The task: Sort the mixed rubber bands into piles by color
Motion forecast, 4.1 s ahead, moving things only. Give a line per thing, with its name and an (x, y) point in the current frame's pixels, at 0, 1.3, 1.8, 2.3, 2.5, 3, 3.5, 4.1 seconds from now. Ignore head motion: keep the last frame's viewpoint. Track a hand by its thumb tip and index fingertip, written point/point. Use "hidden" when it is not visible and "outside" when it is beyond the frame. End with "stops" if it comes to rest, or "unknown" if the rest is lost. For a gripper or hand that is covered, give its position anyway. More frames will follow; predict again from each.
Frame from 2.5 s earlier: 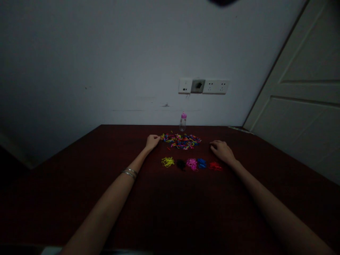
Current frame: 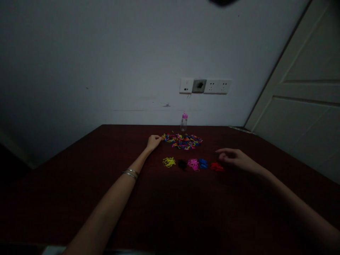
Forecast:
pink rubber band: hidden hidden (171, 144) (182, 144) (191, 153) hidden hidden hidden
left hand: (161, 138)/(162, 141) (173, 147)/(172, 147) (170, 144)/(171, 144) (180, 144)/(182, 144) (189, 153)/(191, 155) (188, 154)/(188, 156) (163, 135)/(164, 141) (165, 138)/(164, 143)
right hand: (221, 158)/(215, 154) (212, 148)/(210, 145) stops

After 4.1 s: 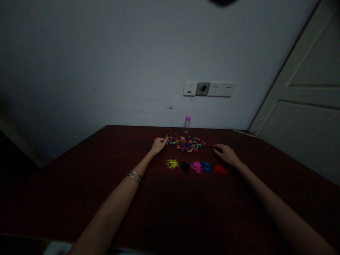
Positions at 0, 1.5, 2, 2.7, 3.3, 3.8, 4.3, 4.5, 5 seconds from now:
blue rubber band: hidden hidden (196, 149) (210, 162) hidden hidden hidden hidden hidden
left hand: (168, 139)/(167, 145) (168, 140)/(167, 145) (168, 140)/(167, 145) (168, 140)/(167, 146) (170, 142)/(169, 144) (182, 151)/(182, 149) (179, 148)/(181, 148) (180, 146)/(181, 146) (179, 142)/(180, 142)
right hand: (214, 149)/(211, 147) (198, 148)/(197, 148) (197, 150)/(197, 151) (211, 163)/(212, 165) (218, 152)/(219, 154) stops

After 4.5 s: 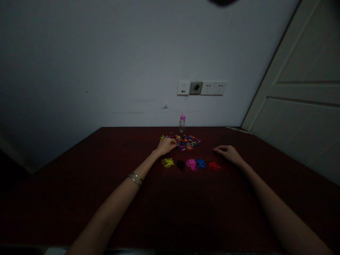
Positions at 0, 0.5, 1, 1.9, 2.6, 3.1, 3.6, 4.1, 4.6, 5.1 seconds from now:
left hand: (176, 145)/(177, 146) (175, 141)/(176, 142) (169, 145)/(170, 145) (149, 136)/(149, 139) (143, 136)/(145, 139) (145, 137)/(146, 141) stops
right hand: (214, 150)/(214, 151) (214, 150)/(213, 151) (214, 150)/(213, 151) (214, 150)/(213, 151) (208, 147)/(206, 147) (185, 153)/(182, 152) (184, 152)/(184, 153) (186, 154)/(185, 155) (188, 158)/(186, 160) (209, 147)/(208, 149)

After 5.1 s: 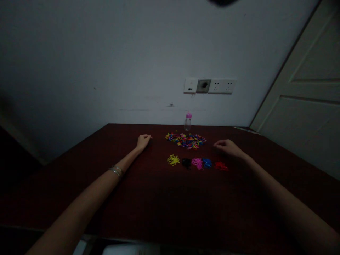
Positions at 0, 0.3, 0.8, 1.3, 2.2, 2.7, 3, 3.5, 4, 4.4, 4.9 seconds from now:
yellow rubber band: hidden hidden hidden hidden (170, 140) (173, 158) hidden hidden hidden hidden hidden
left hand: (151, 135)/(152, 139) (151, 136)/(152, 139) (163, 138)/(163, 139) (170, 142)/(171, 140) (168, 142)/(169, 142) (169, 158)/(172, 160) (167, 149)/(171, 151) (159, 135)/(160, 134) stops
right hand: (215, 147)/(214, 148) (221, 146)/(220, 147) (221, 146)/(220, 148) (221, 146)/(220, 148) (221, 147)/(220, 148) (221, 147)/(219, 148) (220, 147)/(219, 148) (220, 147)/(218, 148) (213, 148)/(210, 147) (197, 151)/(194, 148) (198, 150)/(193, 146)

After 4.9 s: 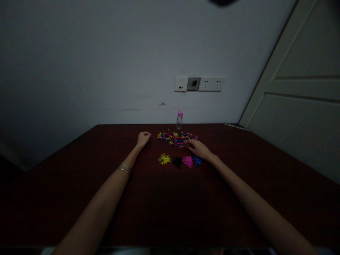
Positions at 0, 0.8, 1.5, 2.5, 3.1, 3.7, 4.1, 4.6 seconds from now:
red rubber band: (186, 145) (193, 144) hidden hidden hidden hidden hidden hidden
pink rubber band: hidden hidden hidden hidden (179, 146) (178, 144) (183, 147) (188, 157)
left hand: (149, 136)/(151, 135) (149, 136)/(152, 135) (158, 136)/(159, 134) (178, 147)/(179, 147) (178, 147)/(178, 148) (177, 144)/(178, 144) (181, 148)/(182, 149) (187, 158)/(189, 158)
right hand: (190, 148)/(185, 145) (195, 144)/(190, 140) (213, 154)/(206, 152) (210, 148)/(209, 148) stops

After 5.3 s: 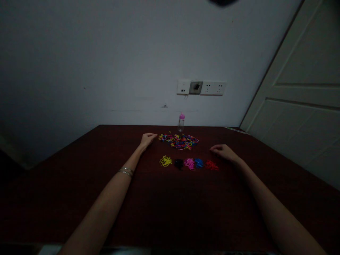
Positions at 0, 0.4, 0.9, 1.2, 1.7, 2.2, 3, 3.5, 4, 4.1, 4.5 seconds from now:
pink rubber band: hidden hidden hidden (182, 147) (187, 148) (191, 152) hidden hidden hidden hidden hidden
left hand: (158, 134)/(157, 137) (159, 135)/(157, 139) (159, 136)/(158, 139) (159, 136)/(159, 139) (159, 136)/(159, 139) (159, 136)/(158, 139) (167, 138)/(167, 140) (184, 149)/(185, 148) (184, 148)/(183, 150) (184, 148)/(183, 149) (179, 144)/(180, 145)
right hand: (210, 151)/(210, 151) (207, 149)/(204, 149) (186, 149)/(183, 149) (185, 148)/(183, 149) (190, 149)/(188, 149) (196, 155)/(192, 154) (215, 149)/(213, 146) stops

